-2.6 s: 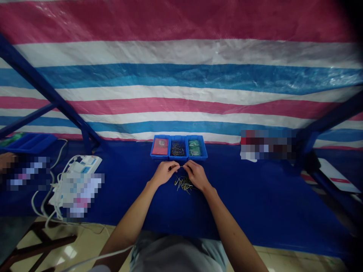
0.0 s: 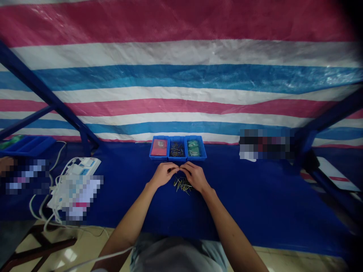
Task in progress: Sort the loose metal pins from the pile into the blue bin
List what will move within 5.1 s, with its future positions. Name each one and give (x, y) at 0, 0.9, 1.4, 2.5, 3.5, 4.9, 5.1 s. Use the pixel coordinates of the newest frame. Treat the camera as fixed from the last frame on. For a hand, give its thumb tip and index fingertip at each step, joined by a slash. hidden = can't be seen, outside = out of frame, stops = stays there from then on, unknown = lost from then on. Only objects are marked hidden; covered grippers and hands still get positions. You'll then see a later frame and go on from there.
right hand: (182, 169)/(178, 168) (182, 167)/(184, 173) (183, 166)/(186, 174) (182, 168)/(180, 170) stops

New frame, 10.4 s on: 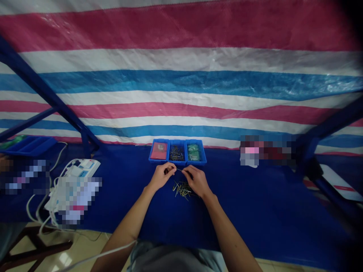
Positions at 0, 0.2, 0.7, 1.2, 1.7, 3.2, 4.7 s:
left hand: (176, 169)/(177, 169) (176, 169)/(176, 171) (166, 161)/(166, 161) (172, 166)/(173, 165) (175, 169)/(176, 169) (179, 176)/(180, 173) (178, 173)/(178, 172)
right hand: (184, 171)/(181, 173) (184, 171)/(181, 173) (186, 170)/(182, 170) (184, 174)/(181, 176) (185, 177)/(182, 180) (186, 171)/(183, 172) (181, 173)/(180, 174)

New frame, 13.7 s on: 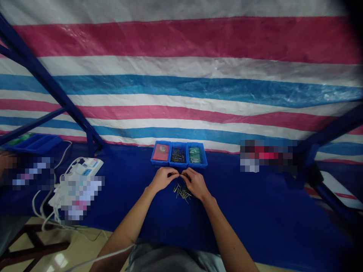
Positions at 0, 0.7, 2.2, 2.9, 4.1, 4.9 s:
thin metal pin: (180, 175) (180, 175) (180, 175) (181, 175) (181, 174) (171, 162)
left hand: (179, 174)/(180, 176) (179, 175)/(180, 176) (179, 174)/(180, 175) (179, 174)/(179, 176) (179, 174)/(179, 176) (170, 163)/(169, 163)
right hand: (182, 175)/(181, 176) (183, 174)/(183, 178) (184, 174)/(183, 177) (184, 174)/(182, 174) (184, 173)/(186, 179) (185, 172)/(188, 180)

